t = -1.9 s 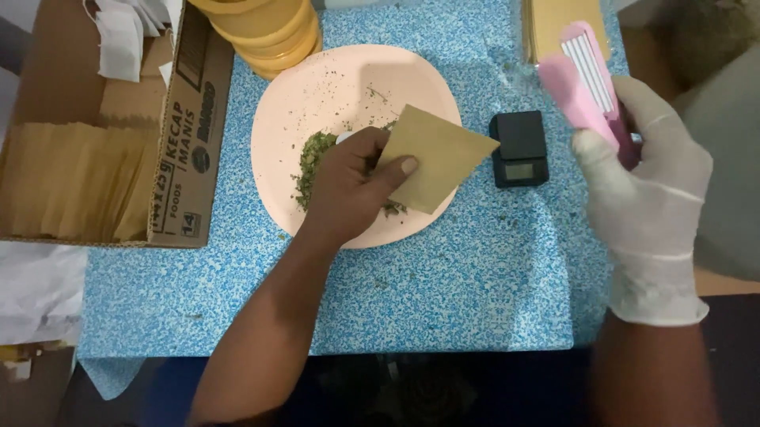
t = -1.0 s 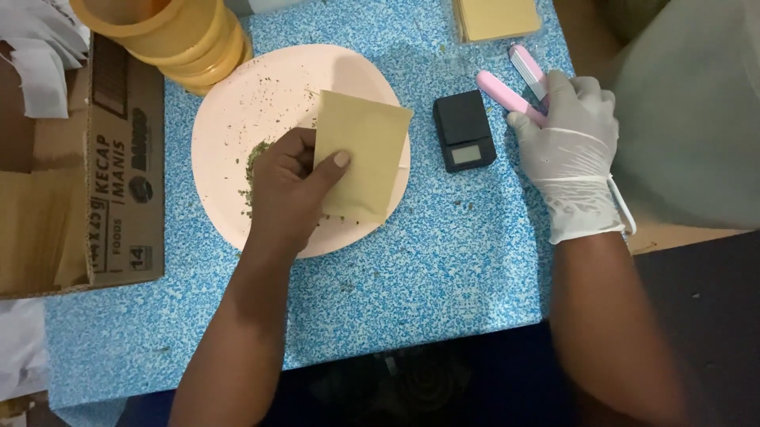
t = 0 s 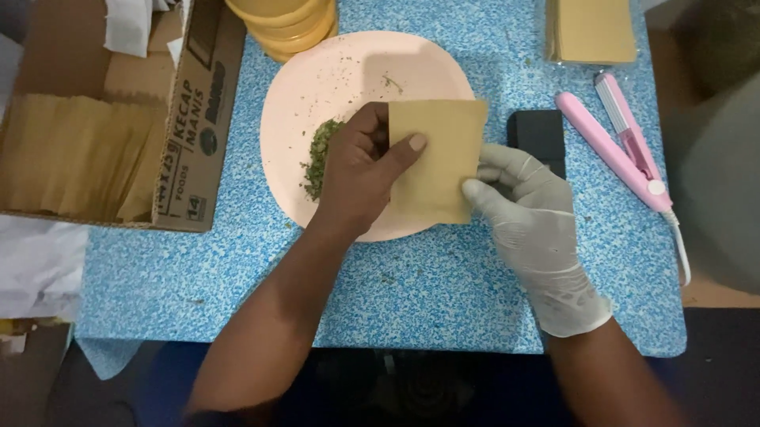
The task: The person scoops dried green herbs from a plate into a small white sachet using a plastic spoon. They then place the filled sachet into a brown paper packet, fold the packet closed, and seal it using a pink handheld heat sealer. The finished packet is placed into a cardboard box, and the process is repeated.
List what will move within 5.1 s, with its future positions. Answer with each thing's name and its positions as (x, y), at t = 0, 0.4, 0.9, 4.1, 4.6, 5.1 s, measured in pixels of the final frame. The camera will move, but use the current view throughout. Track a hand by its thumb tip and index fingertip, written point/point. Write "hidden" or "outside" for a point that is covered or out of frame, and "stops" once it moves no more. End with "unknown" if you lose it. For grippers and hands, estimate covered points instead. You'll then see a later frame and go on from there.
brown paper packet: (435, 160) (422, 174) (423, 191) hidden hidden hidden
left hand: (420, 137)/(416, 119) (406, 132)/(402, 118) (401, 156)/(430, 120) (60, 205)/(49, 190) (85, 173)/(75, 173) (174, 142)/(114, 83)
right hand: (467, 184)/(469, 149) (465, 189)/(457, 157) (467, 191)/(455, 163) unknown

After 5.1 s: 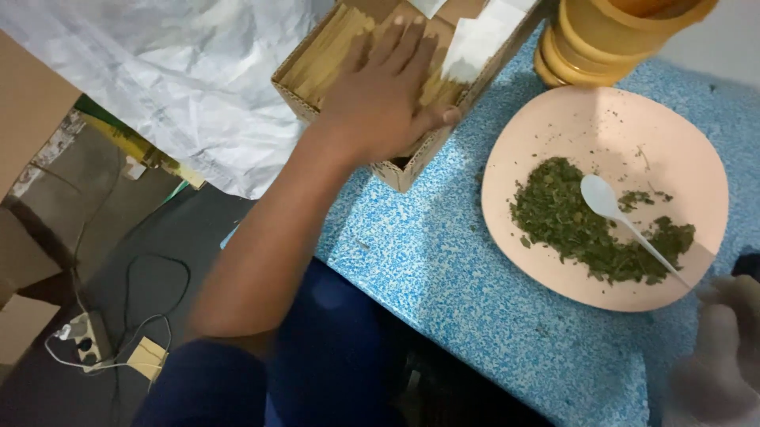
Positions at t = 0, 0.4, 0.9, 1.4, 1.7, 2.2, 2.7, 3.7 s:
left hand: (456, 110)/(434, 35) (444, 92)/(428, 31) (438, 99)/(424, 40) (589, 186)/(597, 83) (601, 206)/(619, 146) (611, 195)/(630, 169) (609, 188)/(623, 167) (600, 170)/(610, 148)
right hand: (712, 314)/(703, 291) (719, 308)/(723, 280) (732, 310)/(735, 287) (713, 294)/(732, 270) (712, 297)/(735, 273) outside outside (707, 204)/(717, 185)

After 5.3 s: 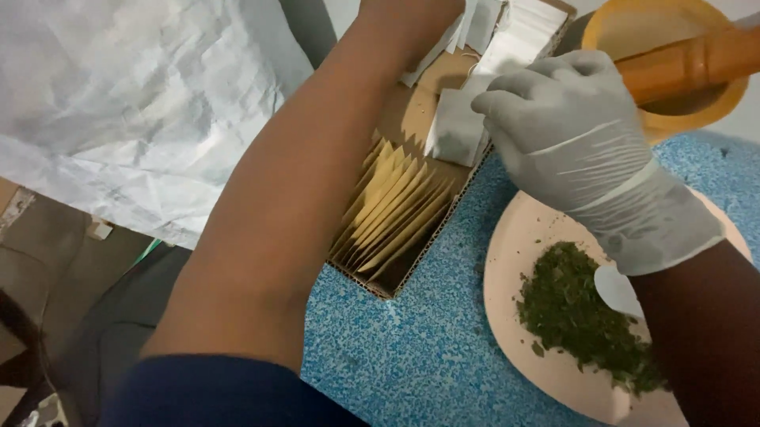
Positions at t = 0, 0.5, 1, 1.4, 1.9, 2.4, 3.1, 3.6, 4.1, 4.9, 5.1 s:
small white sachet: hidden hidden hidden (615, 270) (626, 403) (590, 360) (592, 375) (586, 368) (590, 371) (592, 369) (596, 374)
right hand: (500, 106)/(483, 105) (502, 108)/(486, 115) (525, 107)/(516, 85) (643, 301)/(727, 230) outside/(697, 402) outside outside outside outside outside outside

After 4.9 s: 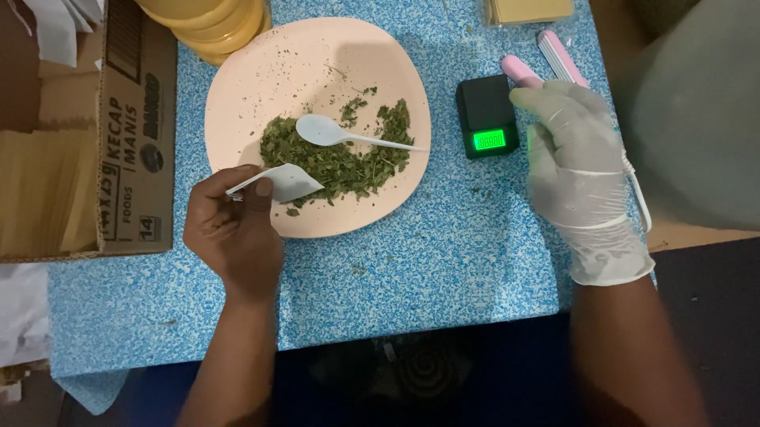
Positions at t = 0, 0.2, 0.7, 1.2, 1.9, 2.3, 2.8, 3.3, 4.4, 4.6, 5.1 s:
small white sachet: (283, 183) (285, 184) (287, 186) (289, 188) (291, 188) (290, 188) (290, 189) (291, 190) (356, 214) (390, 178) (494, 76)
left hand: (260, 183)/(245, 173) (263, 182)/(249, 175) (268, 184)/(249, 177) (272, 184)/(252, 176) (275, 186)/(251, 175) (273, 187)/(250, 176) (272, 186)/(251, 177) (272, 187)/(254, 178) (345, 218)/(328, 202) (341, 215)/(321, 192) (312, 204)/(300, 187)
right hand: (549, 130)/(516, 96) (535, 127)/(501, 97) (526, 133)/(493, 99) (528, 128)/(495, 99) (527, 132)/(494, 103) (530, 140)/(494, 104) (528, 137)/(495, 104) (556, 112)/(522, 63) (384, 224)/(379, 185) (418, 191)/(418, 141) (519, 93)/(547, 37)

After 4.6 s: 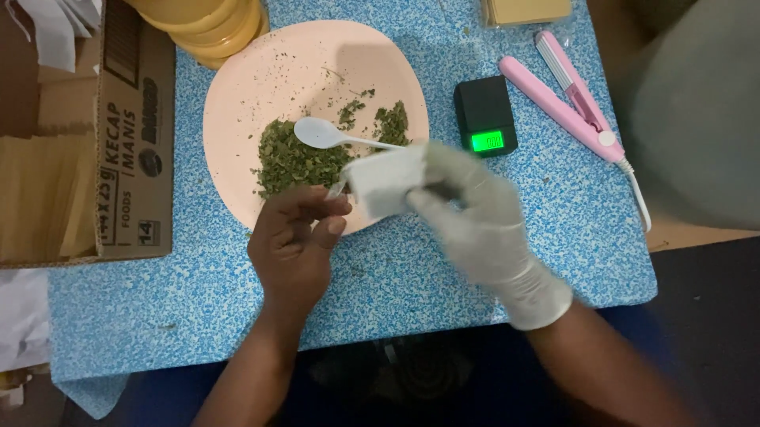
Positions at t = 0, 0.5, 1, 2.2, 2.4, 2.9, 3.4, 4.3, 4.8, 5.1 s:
small white sachet: (387, 180) (491, 77) (487, 86) (484, 93) (484, 93) (484, 93) (485, 94) (248, 234) (294, 186) (247, 160)
left hand: (339, 218)/(318, 194) (309, 207)/(297, 190) (309, 207)/(297, 190) (307, 203)/(298, 191) (306, 203)/(296, 192) (298, 199)/(295, 187) (291, 192)/(284, 179) (213, 197)/(289, 162) (263, 185)/(272, 174) (218, 161)/(222, 159)
right hand: (416, 193)/(415, 143) (516, 94)/(543, 37) (512, 99)/(531, 49) (577, 71)/(585, 42) (574, 71)/(583, 42) (515, 62)/(523, 29) (497, 46)/(465, 42) (246, 176)/(208, 178) (317, 118)/(283, 97) (358, 139)/(363, 127)

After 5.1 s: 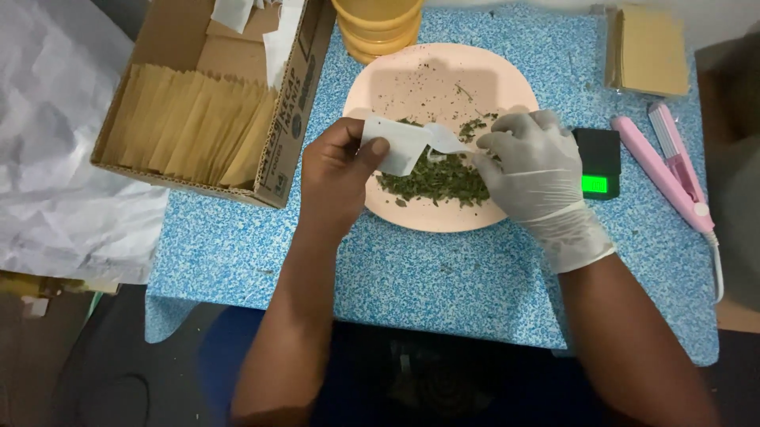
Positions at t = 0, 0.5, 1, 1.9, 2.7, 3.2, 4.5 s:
small white sachet: (395, 147) (409, 151) (417, 161) (429, 148) (439, 142) (439, 145) (427, 130)
white plastic spoon: (464, 147) (489, 120) (484, 136) (481, 144) (486, 144) (486, 147) (494, 134)
left hand: (383, 142)/(383, 141) (390, 141)/(392, 149) (400, 151)/(399, 160) (405, 156)/(395, 122) (411, 163)/(408, 127) (409, 161)/(406, 129) (398, 151)/(386, 118)
right hand: (479, 155)/(487, 145) (512, 130)/(509, 132) (514, 130)/(512, 127) (519, 136)/(496, 135) (499, 141)/(498, 133) (502, 146)/(497, 137) (519, 141)/(513, 128)

